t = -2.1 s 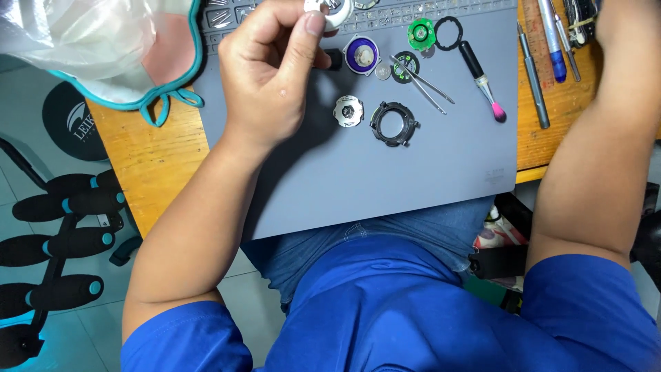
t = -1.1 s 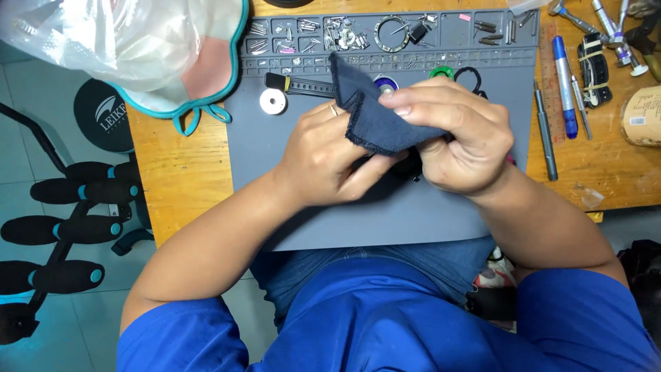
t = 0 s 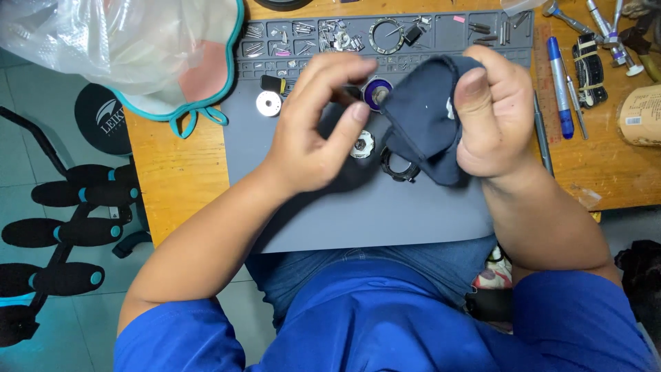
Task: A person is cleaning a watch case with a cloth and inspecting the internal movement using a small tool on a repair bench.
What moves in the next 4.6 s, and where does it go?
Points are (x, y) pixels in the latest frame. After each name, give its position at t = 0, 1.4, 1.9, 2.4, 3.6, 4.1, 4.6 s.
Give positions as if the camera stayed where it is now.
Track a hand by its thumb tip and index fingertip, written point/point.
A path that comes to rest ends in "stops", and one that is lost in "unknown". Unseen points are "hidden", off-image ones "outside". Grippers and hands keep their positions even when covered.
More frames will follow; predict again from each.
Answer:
white round plastic watch part: (450, 107) hidden hidden hidden hidden (457, 75) (467, 57)
dark navy cleaning cloth: (429, 119) (339, 98) (354, 122) (329, 142) (380, 120) (432, 79) (449, 60)
left hand: (360, 106)/(371, 67) (319, 61)/(334, 66) (333, 71)/(352, 60) (327, 84)/(348, 100) (370, 119)/(367, 119) (128, 76)/(29, 55) unknown

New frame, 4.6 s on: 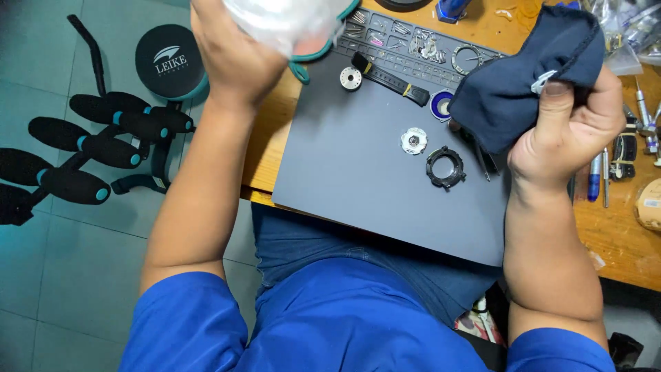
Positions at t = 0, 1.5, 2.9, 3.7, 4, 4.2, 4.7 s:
white round plastic watch part: (543, 82) (541, 79) (555, 79) (553, 77) (569, 70) (571, 71) (571, 65)
dark navy cleaning cloth: (527, 81) (512, 96) (525, 85) (533, 76) (541, 78) (547, 77) (547, 80)
drink cup with straw in a clear plastic bag: hidden (389, 225) (385, 217) (387, 209) (388, 211) (368, 163) outside
right hand: (555, 82)/(570, 63) (559, 78)/(559, 55) (576, 79)/(578, 52) (569, 74)/(578, 53) (567, 79)/(612, 56) (584, 81)/(617, 64) (610, 88)/(621, 61)

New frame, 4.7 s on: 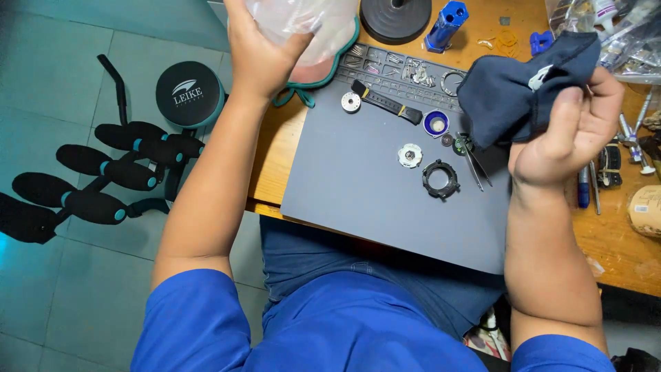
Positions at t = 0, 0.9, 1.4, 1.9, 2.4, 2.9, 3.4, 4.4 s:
white round plastic watch part: (540, 77) (511, 97) (461, 115) (437, 124) (436, 120) hidden hidden (452, 121)
dark navy cleaning cloth: (522, 91) (501, 106) (458, 119) (445, 110) (444, 111) (454, 98) (456, 113) (463, 121)
drink cup with straw in a clear plastic bag: (302, 23) (286, 7) stops
left hand: (312, 26)/outside (318, 73)/(270, 22) (442, 104)/(457, 94) (440, 122)/(447, 105) (440, 123)/(445, 104) (426, 113)/(455, 92) (437, 127)/(444, 123) (442, 127)/(448, 123)
right hand: (574, 94)/(582, 72) (524, 94)/(551, 81) (488, 116)/(508, 102) (463, 123)/(473, 104) (464, 116)/(470, 113) (481, 110)/(485, 108) (465, 118)/(472, 117) (479, 112)/(472, 126)

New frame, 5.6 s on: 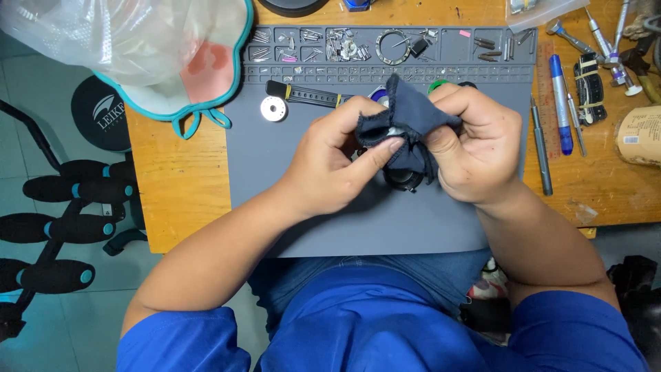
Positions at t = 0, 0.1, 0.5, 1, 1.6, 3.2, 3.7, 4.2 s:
white round plastic watch part: (393, 132) (383, 122) hidden hidden hidden (379, 107) (382, 127) (378, 132)
dark navy cleaning cloth: (406, 129) (401, 118) (404, 129) (407, 133) (404, 129) hidden (484, 141) hidden
left hand: (388, 134)/(386, 132) (384, 129)/(385, 125) (391, 134)/(379, 141) (391, 136)/(379, 146) (390, 135)/(376, 144) (358, 114)/(356, 115) (373, 118)/(368, 125) (381, 123)/(362, 134)
right hand: (423, 120)/(421, 128) (412, 125)/(415, 125) (414, 126)/(423, 130) (411, 134)/(427, 134) (406, 128)/(412, 131) unknown

